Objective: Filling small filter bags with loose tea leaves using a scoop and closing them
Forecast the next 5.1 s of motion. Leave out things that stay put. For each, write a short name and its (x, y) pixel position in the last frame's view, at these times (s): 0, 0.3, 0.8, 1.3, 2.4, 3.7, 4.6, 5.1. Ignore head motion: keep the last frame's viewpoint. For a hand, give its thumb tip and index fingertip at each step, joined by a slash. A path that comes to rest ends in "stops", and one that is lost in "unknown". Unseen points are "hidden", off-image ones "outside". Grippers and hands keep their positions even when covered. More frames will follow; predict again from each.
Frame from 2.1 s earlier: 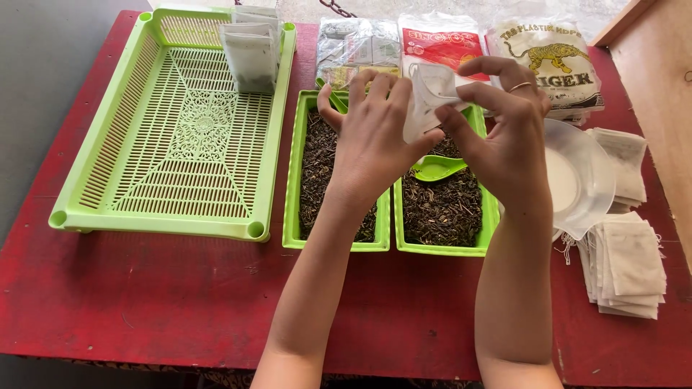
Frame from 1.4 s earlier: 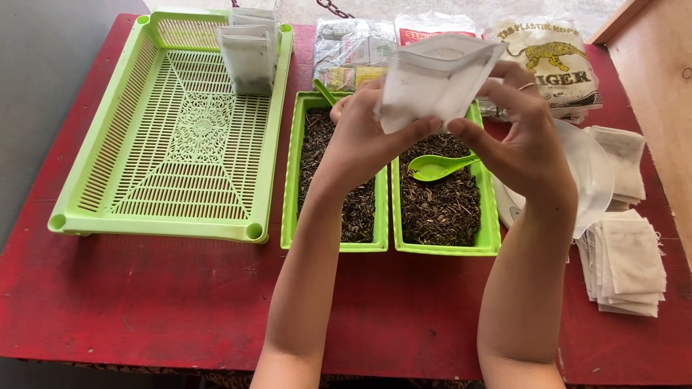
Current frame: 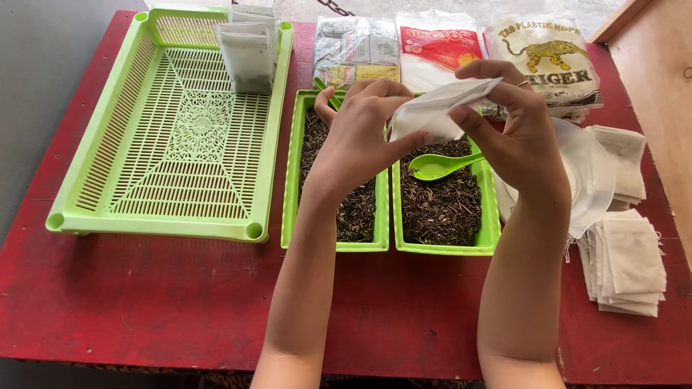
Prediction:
white filter bag: (438, 112) (431, 125) (425, 146) (438, 127) (427, 134) (426, 153) (434, 110) (428, 111)
left hand: (437, 139)/(419, 113) (441, 128)/(418, 129) (437, 130)/(422, 131) (447, 125)/(432, 113) (425, 118)/(419, 124) (427, 131)/(426, 136) (416, 138)/(411, 121) (391, 137)/(398, 114)
right hand: (452, 108)/(450, 99) (449, 123)/(448, 95) (445, 135)/(445, 122) (447, 111)/(464, 111) (438, 112)/(448, 108) (442, 138)/(435, 113) (467, 98)/(467, 93) (480, 150)/(486, 145)

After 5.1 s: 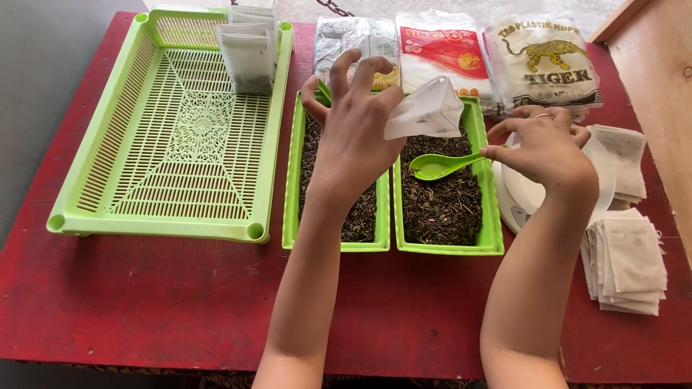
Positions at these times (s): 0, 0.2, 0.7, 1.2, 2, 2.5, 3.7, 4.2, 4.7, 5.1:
white filter bag: (428, 111) (428, 111) (429, 112) (429, 114) (429, 116) (431, 118) (400, 134) (429, 136) (424, 126) (422, 121)
green plastic scoop: (448, 164) (449, 164) (438, 153) (476, 112) (477, 108) (472, 131) (500, 119) (496, 107) (493, 101) (486, 88)
left hand: (392, 137)/(398, 114) (388, 137)/(396, 116) (399, 132)/(400, 115) (399, 133)/(398, 117) (402, 132)/(401, 117) (401, 135)/(401, 119) (357, 150)/(374, 134) (421, 162)/(414, 146) (418, 153)/(411, 131) (434, 146)/(418, 117)
right hand: (480, 150)/(486, 145) (486, 153)/(494, 156) (459, 122)/(466, 117) (473, 115)/(479, 106) (483, 113)/(494, 106) (479, 118)/(486, 123) (570, 79)/(559, 93) (549, 76)/(548, 90) (561, 78)/(558, 92) (549, 90)/(540, 84)

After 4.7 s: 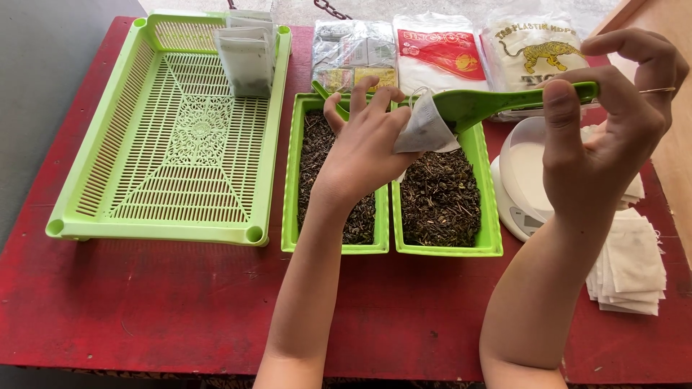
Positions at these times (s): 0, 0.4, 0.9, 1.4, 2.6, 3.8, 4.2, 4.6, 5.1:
white filter bag: (422, 128) (420, 123) (408, 109) (412, 109) (426, 89) (445, 103) (444, 122) (439, 126) (456, 104)
green plastic scoop: (489, 103) (482, 91) (479, 130) (453, 165) (455, 157) stops
left hand: (415, 154)/(408, 133) (432, 147)/(415, 119) (417, 131)/(395, 114) (420, 133)/(396, 108) (422, 141)/(416, 140) (428, 151)/(414, 142) (435, 135)/(419, 135) (432, 115)/(426, 119) (444, 118)/(441, 118)
right hand: (555, 80)/(553, 94) (544, 92)/(535, 85) (518, 93)/(537, 100) (488, 155)/(499, 158) (443, 137)/(451, 95) (446, 123)/(450, 121) (450, 115)/(448, 99) (447, 119)/(450, 112) (458, 123)/(454, 106)

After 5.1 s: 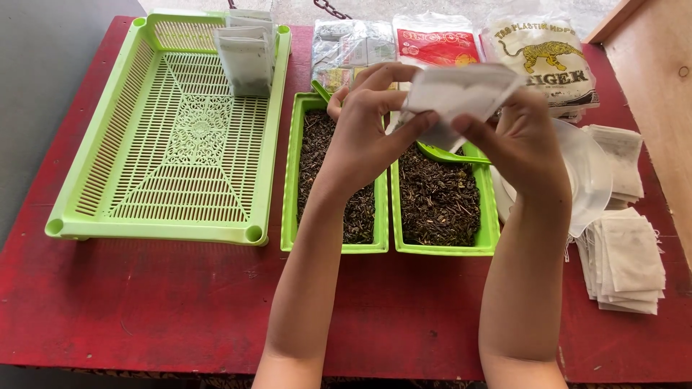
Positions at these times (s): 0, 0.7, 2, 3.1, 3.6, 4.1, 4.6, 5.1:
white filter bag: (454, 103) (454, 97) (421, 97) (511, 95) (604, 131) (573, 140) (565, 133) (565, 133)
left hand: (442, 116)/(440, 117) (445, 150)/(427, 147) (395, 101)/(392, 101) (477, 95)/(473, 100) (569, 116)/(565, 128) (536, 123)/(541, 132) (517, 122)/(529, 125) (518, 117)/(517, 120)
right hand: (456, 122)/(452, 104) (449, 120)/(461, 100) (446, 98)/(452, 95) (539, 94)/(552, 88) (639, 133)/(648, 134) (593, 151)/(596, 152) (609, 151)/(604, 144) (657, 162)/(649, 158)

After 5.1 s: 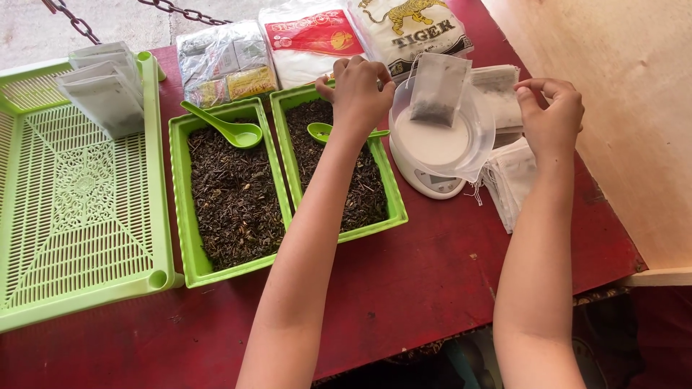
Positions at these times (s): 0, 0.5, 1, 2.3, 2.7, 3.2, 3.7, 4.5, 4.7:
white filter bag: (438, 89) (438, 89) (441, 90) (203, 87) (74, 119) (109, 122) stops
left hand: (390, 84)/(392, 88) (405, 77)/(408, 80) (421, 73)/(411, 68) (174, 85)/(172, 85) (48, 119)/(38, 122) (74, 124)/(84, 124) (84, 123)/(49, 96) (281, 75)/(280, 74) (357, 67)/(354, 63)
right hand: (524, 93)/(516, 90) (485, 74)/(487, 76) (465, 77)/(470, 72) (232, 55)/(232, 52) (101, 93)/(93, 91) (126, 104)/(130, 99) (145, 111)/(140, 102) (318, 65)/(319, 63) (403, 51)/(405, 48)

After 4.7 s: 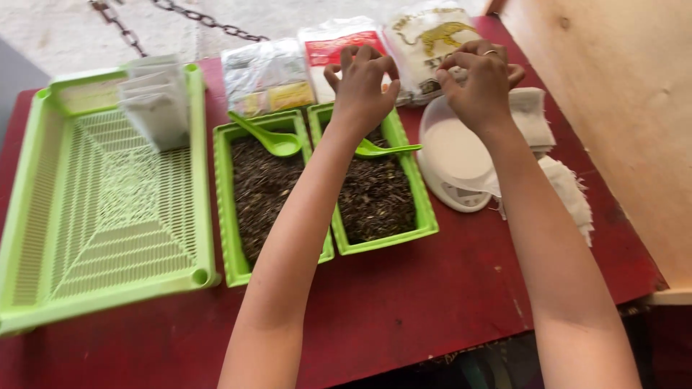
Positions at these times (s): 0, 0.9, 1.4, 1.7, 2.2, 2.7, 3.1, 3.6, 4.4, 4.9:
white filter bag: (530, 117) (527, 119) (534, 111) (506, 78) (340, 82) (293, 122) (304, 137) (311, 147) (319, 151) (306, 136)
left hand: (396, 86)/(394, 82) (523, 114)/(501, 111) (524, 111)/(511, 108) (490, 94)/(471, 99) (308, 69)/(310, 74) (270, 111)/(262, 108) (296, 128)/(291, 119) (296, 138)/(288, 127) (301, 134)/(298, 140) (304, 133)/(276, 108)
right hand: (439, 73)/(440, 69) (524, 116)/(534, 120) (547, 94)/(555, 91) (528, 67)/(530, 65) (361, 67)/(366, 65) (314, 119)/(316, 113) (326, 121)/(318, 102) (316, 128)/(318, 120) (311, 134)/(321, 130) (316, 120)/(318, 116)

